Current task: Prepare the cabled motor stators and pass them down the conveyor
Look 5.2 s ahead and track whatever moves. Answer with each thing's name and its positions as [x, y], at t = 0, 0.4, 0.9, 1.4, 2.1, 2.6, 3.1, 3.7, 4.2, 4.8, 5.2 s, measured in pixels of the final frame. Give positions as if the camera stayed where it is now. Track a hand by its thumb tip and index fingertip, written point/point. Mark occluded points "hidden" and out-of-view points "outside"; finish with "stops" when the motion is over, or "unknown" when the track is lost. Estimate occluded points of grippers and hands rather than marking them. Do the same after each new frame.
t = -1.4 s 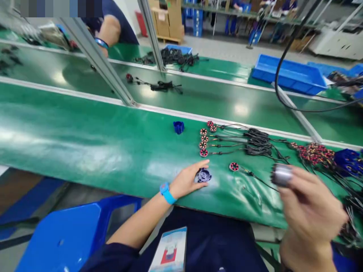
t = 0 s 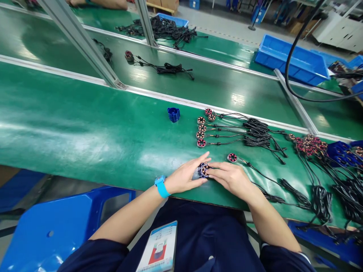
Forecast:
blue plastic housing: [202, 172] [205, 171] [203, 168] [202, 171] [202, 169] [202, 168] [201, 167] [203, 167] [205, 164] [206, 162] [204, 168]
left hand: [206, 181]/[211, 154] [204, 179]/[204, 156] [204, 177]/[204, 155] [206, 184]/[205, 159] [207, 175]/[205, 166] [206, 172]/[202, 166] [204, 172]/[201, 164] [204, 173]/[205, 168] [202, 171]/[206, 167] [203, 173]/[211, 167] [203, 175]/[197, 160]
right hand: [212, 176]/[205, 173] [220, 175]/[216, 167] [204, 181]/[203, 167] [213, 177]/[210, 162] [214, 168]/[212, 166] [212, 172]/[206, 170] [211, 174]/[204, 168] [205, 171]/[203, 166] [206, 171]/[204, 166] [208, 171]/[212, 162] [207, 178]/[213, 161]

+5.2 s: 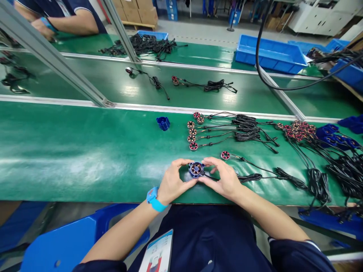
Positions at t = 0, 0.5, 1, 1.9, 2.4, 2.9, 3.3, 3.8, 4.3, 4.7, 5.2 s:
blue plastic housing: [196, 170] [227, 175] [252, 169] outside [331, 125] hidden hidden hidden hidden hidden hidden
copper-wound stator with black cable: [196, 168] [227, 174] [254, 168] hidden hidden hidden hidden hidden hidden hidden hidden
copper-wound stator with bundled black cable: [175, 80] [175, 80] [175, 80] [175, 80] [175, 80] [175, 80] [200, 93] [205, 96] [188, 148] [186, 160] [191, 160]
left hand: [197, 177]/[188, 163] [222, 187]/[215, 174] [244, 178]/[239, 162] unknown
right hand: [200, 178]/[203, 161] [220, 190]/[231, 163] [247, 179]/[247, 167] outside [335, 121]/[340, 120] [256, 99]/[255, 90] [248, 93]/[245, 86] [257, 97]/[257, 96] [280, 120]/[278, 122] [257, 139]/[253, 136] [260, 151]/[257, 144]

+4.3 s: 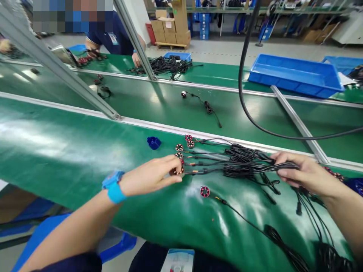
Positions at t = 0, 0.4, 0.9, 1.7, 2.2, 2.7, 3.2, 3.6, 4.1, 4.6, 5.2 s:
red stator with black cable: [205, 192] [205, 192] [205, 192] [205, 192] [205, 192] [205, 192] [205, 192] [205, 192] [205, 193] [204, 194] [190, 208]
blue plastic housing: [154, 142] [154, 142] [154, 142] [154, 142] [154, 142] [154, 142] [154, 142] [154, 142] [154, 143] [190, 209] [191, 205]
copper-wound stator with bundled black cable: [177, 171] [171, 184] [174, 185] [169, 187] stops
red stator with bundled black cable: [184, 94] [184, 94] [184, 94] [197, 94] [204, 106] [205, 115] [190, 137] stops
left hand: [181, 177]/[178, 176] [167, 191]/[167, 188] [168, 194]/[169, 190] [162, 167]/[164, 163] [202, 111]/[209, 104] [206, 121]/[205, 120] [192, 137]/[190, 138] [189, 144]/[191, 138] [154, 145]/[155, 136] [184, 225]/[195, 198] [191, 221]/[196, 192]
right hand: [275, 171]/[278, 169] [246, 185]/[244, 178] [251, 199]/[250, 188] [226, 112]/[229, 110] [234, 132]/[235, 128] [266, 150]/[268, 145] [252, 148]/[250, 144] [243, 164]/[246, 153] [203, 200]/[206, 190] [201, 206]/[207, 185] [188, 218]/[193, 201]

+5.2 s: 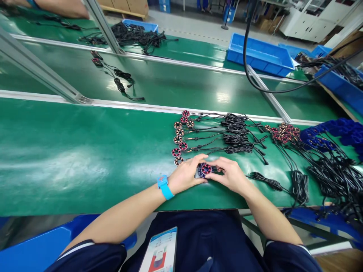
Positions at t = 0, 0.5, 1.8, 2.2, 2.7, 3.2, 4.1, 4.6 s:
left hand: [207, 181]/[207, 157] [207, 178]/[210, 156] [208, 180]/[209, 171] [208, 180]/[204, 173] [209, 184]/[208, 175] [210, 178]/[204, 171] [209, 178]/[204, 169] [210, 180]/[205, 166]
right hand: [207, 176]/[206, 165] [206, 175]/[206, 163] [210, 179]/[209, 168] [210, 179]/[206, 165] [220, 175]/[217, 169] [214, 179]/[207, 176] [211, 177]/[211, 180] [208, 177]/[206, 170]

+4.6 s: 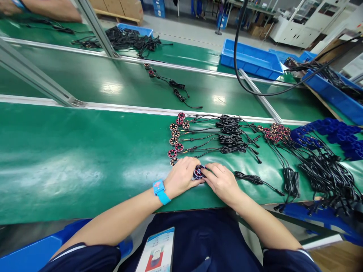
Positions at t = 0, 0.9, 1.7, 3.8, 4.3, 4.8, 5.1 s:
red stator with black cable: [199, 172] [205, 169] [199, 168] hidden hidden hidden hidden
blue plastic housing: [199, 174] [204, 166] [199, 170] hidden hidden hidden hidden
pair of stators with black cables: [150, 70] [150, 70] [150, 70] [150, 70] [211, 62] [235, 57] [258, 61]
left hand: [206, 180]/[200, 166] [203, 176]/[209, 172] [203, 177]/[199, 168] unknown
right hand: [204, 176]/[202, 170] [207, 177]/[211, 165] [204, 176]/[205, 167] [249, 104]/[251, 96] [223, 98]/[225, 97] [232, 96]/[238, 95] [246, 110]/[249, 108]

